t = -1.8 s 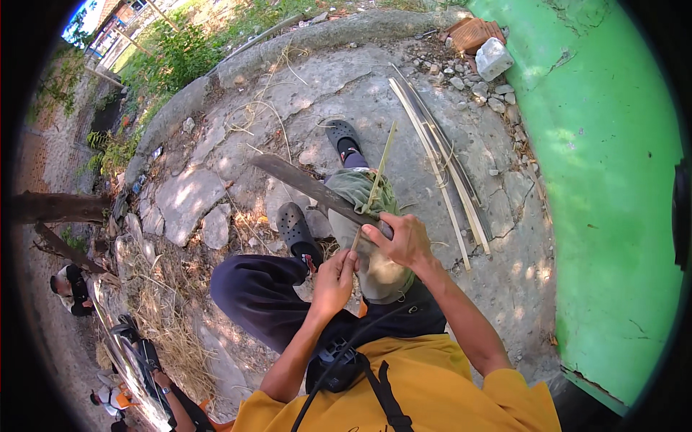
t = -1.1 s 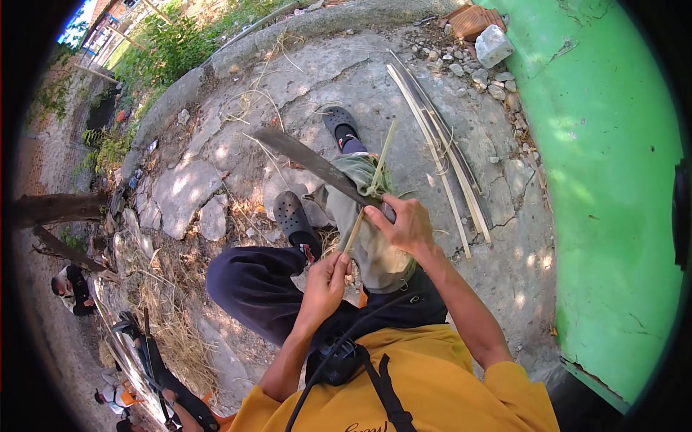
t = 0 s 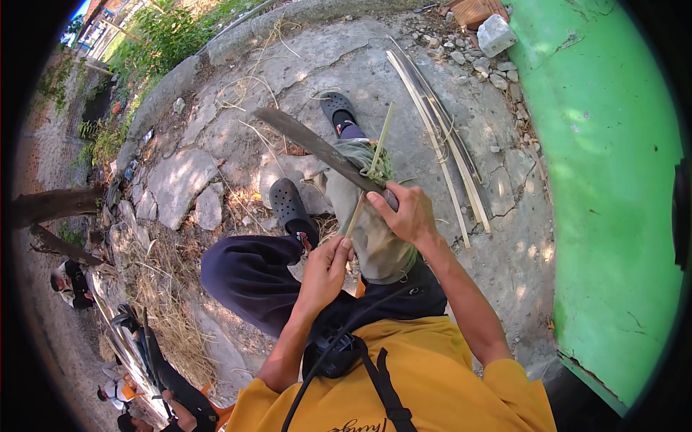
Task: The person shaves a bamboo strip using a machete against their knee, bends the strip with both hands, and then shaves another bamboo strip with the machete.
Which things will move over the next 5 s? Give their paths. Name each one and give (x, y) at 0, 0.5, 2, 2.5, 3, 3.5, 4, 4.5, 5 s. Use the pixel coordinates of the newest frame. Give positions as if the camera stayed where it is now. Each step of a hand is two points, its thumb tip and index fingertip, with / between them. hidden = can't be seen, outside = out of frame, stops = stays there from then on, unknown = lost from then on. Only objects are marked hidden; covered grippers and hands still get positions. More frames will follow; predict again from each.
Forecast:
machete: (325, 152) (312, 179) (312, 176) (373, 142) (466, 190) hidden hidden hidden hidden
thin bamboo strip: (350, 232) (349, 218) (350, 217) (334, 256) (295, 237) (275, 204) (278, 206) (278, 200) (281, 199)
left hand: (347, 236)/(346, 256) (347, 222)/(345, 238) (347, 218)/(345, 236) (335, 255)/(334, 247) (347, 200)/(345, 191) (311, 190)/(311, 180) (302, 192)/(303, 182) stops
right hand: (366, 198)/(386, 200) (362, 210)/(387, 212) (361, 209)/(388, 209) (400, 191)/(407, 195) (459, 209)/(458, 224) (431, 238)/(440, 234) (431, 238)/(431, 236) (435, 222)/(437, 216) (393, 203)/(395, 190)

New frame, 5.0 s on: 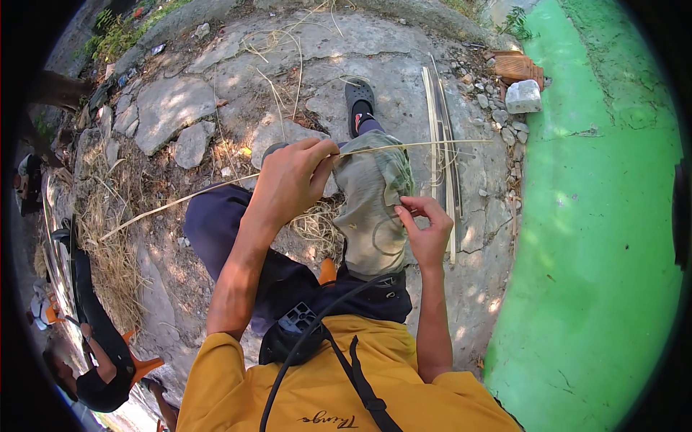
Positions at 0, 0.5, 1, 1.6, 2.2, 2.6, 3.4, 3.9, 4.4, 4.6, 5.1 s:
machete: hidden hidden hidden hidden hidden (382, 216) (396, 226) (466, 245) (386, 166) (359, 171) (346, 174)
thin bamboo strip: (303, 162) (305, 159) (306, 159) (304, 160) (316, 165) (333, 169) (324, 180) (343, 221) (357, 213) (363, 211) (365, 215)
left hand: (331, 158)/(333, 151) (329, 157)/(331, 149) (333, 156)/(333, 149) (329, 155)/(328, 149) (324, 166)/(323, 162) (326, 168)/(328, 164) (342, 178)/(348, 170) (361, 208)/(355, 202) (369, 209)/(363, 201) (369, 212)/(361, 203) (369, 214)/(365, 238)
right hand: (400, 206)/(407, 195) (434, 210)/(436, 204) (425, 194)/(427, 180) (386, 206)/(381, 196) (423, 215)/(422, 206) (388, 256)/(396, 252) (394, 249)/(403, 249) (452, 270)/(444, 273) (418, 231)/(429, 221) (396, 223)/(413, 214) (393, 219)/(410, 214)

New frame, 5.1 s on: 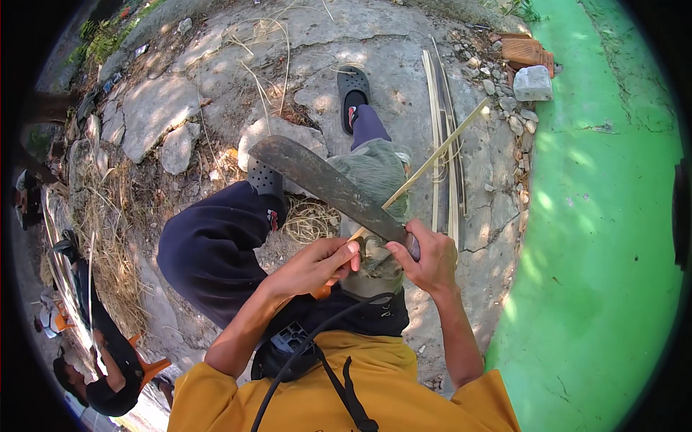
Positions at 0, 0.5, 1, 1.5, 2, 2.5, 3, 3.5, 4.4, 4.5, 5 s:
machete: (333, 189) (329, 186) (328, 176) (330, 176) (323, 181) (332, 166) (325, 175) (327, 168) (333, 167) (331, 173) (329, 171)
thin bamboo strip: (354, 239) (353, 232) (346, 232) (345, 236) (349, 232) (342, 246) (340, 237) (342, 245) (343, 244) (339, 236) (337, 241)
left hand: (358, 239)/(355, 263) (358, 236)/(355, 258) (351, 237)/(345, 257) (351, 239)/(342, 262) (358, 233)/(347, 253) (351, 246)/(338, 267) (348, 241)/(337, 261) (351, 244)/(337, 268) (351, 243)/(337, 267) (348, 232)/(334, 256) (345, 241)/(332, 270)
right hand: (385, 241)/(406, 233) (380, 236)/(402, 233) (371, 233)/(394, 234) (369, 231)/(393, 232) (367, 232)/(391, 234) (371, 228)/(394, 230) (366, 230)/(390, 232) (370, 227)/(392, 228) (370, 228)/(391, 229) (370, 229)/(391, 232) (370, 226)/(393, 227)

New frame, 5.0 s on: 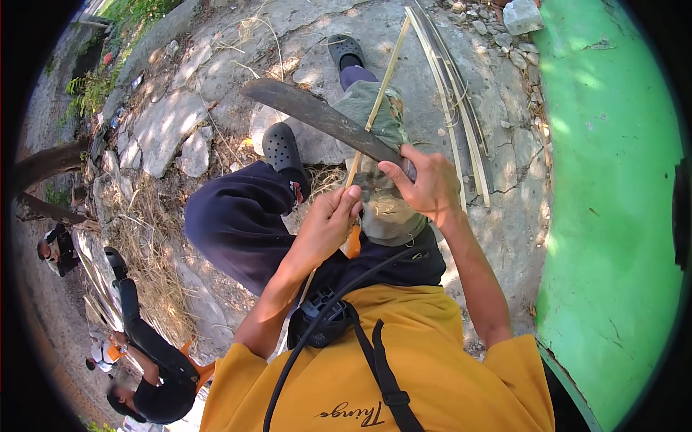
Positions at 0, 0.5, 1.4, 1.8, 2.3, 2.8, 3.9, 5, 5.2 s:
machete: (328, 120) (335, 112) (338, 128) (343, 120) (330, 123) (332, 121) (331, 113) (333, 123) (334, 117)
thin bamboo strip: (349, 184) (348, 174) (363, 167) (365, 169) (353, 172) (357, 178) (347, 189) (359, 176) (352, 194)
left hand: (357, 182)/(351, 214) (356, 173)/(354, 196) (362, 168)/(356, 190) (364, 174)/(358, 190) (353, 176)/(346, 190) (356, 182)/(349, 198) (346, 191)/(338, 210) (357, 178)/(354, 204) (350, 200)/(346, 225)
right hand: (377, 161)/(405, 162) (379, 158)/(405, 163) (388, 174)/(409, 169) (389, 169)/(409, 168) (378, 169)/(395, 169) (380, 168)/(401, 172) stops

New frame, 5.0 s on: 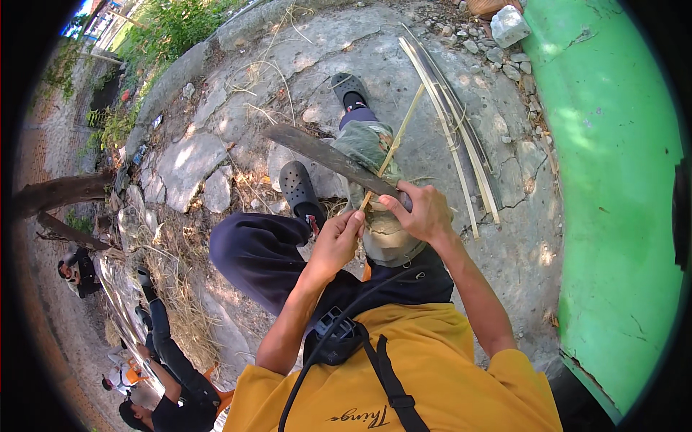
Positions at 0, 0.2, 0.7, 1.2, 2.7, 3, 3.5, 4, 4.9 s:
machete: (336, 161) (336, 155) (343, 152) (336, 163) (333, 165) (327, 174) (339, 155) (334, 166) (335, 157)
thin bamboo strip: (362, 206) (358, 223) (357, 223) (360, 213) (360, 210) (361, 205) (361, 213) (353, 217) (351, 222)
left hand: (361, 208)/(360, 232) (356, 228)/(354, 251) (356, 225)/(350, 242) (361, 212)/(360, 238) (359, 210)/(358, 233) (361, 206)/(360, 228) (361, 214)/(356, 231) (355, 216)/(349, 226) (356, 221)/(347, 229)

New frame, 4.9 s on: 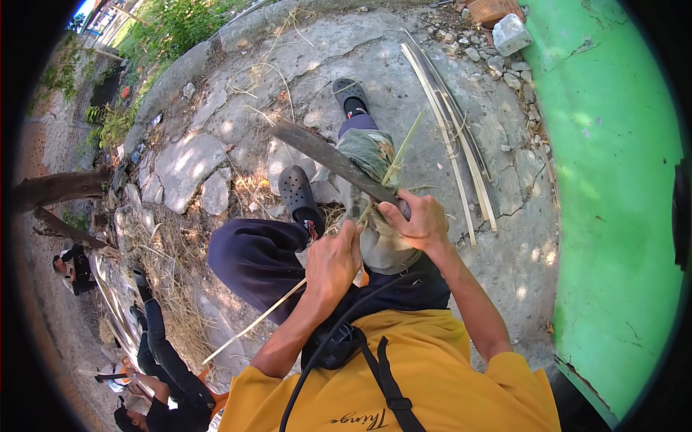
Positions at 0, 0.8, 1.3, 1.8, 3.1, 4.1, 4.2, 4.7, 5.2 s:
machete: (338, 163) (342, 164) (346, 160) (353, 165) (341, 171) (334, 169) (335, 172) (335, 165) (340, 164)
thin bamboo strip: (353, 229) (353, 234) (343, 238) (367, 225) (376, 205) (368, 210) (370, 211) (365, 217) (365, 229)
left hand: (358, 228)/(349, 235) (358, 232)/(347, 239) (347, 238)/(336, 245) (373, 218)/(383, 243) (378, 210)/(373, 219) (369, 212)/(363, 226) (375, 211)/(369, 223) (370, 220)/(363, 239) (370, 232)/(362, 252)
right hand: (378, 205)/(400, 207) (383, 202)/(398, 204) (385, 203)/(400, 205) (393, 212)/(410, 205) (387, 208)/(406, 205) stops

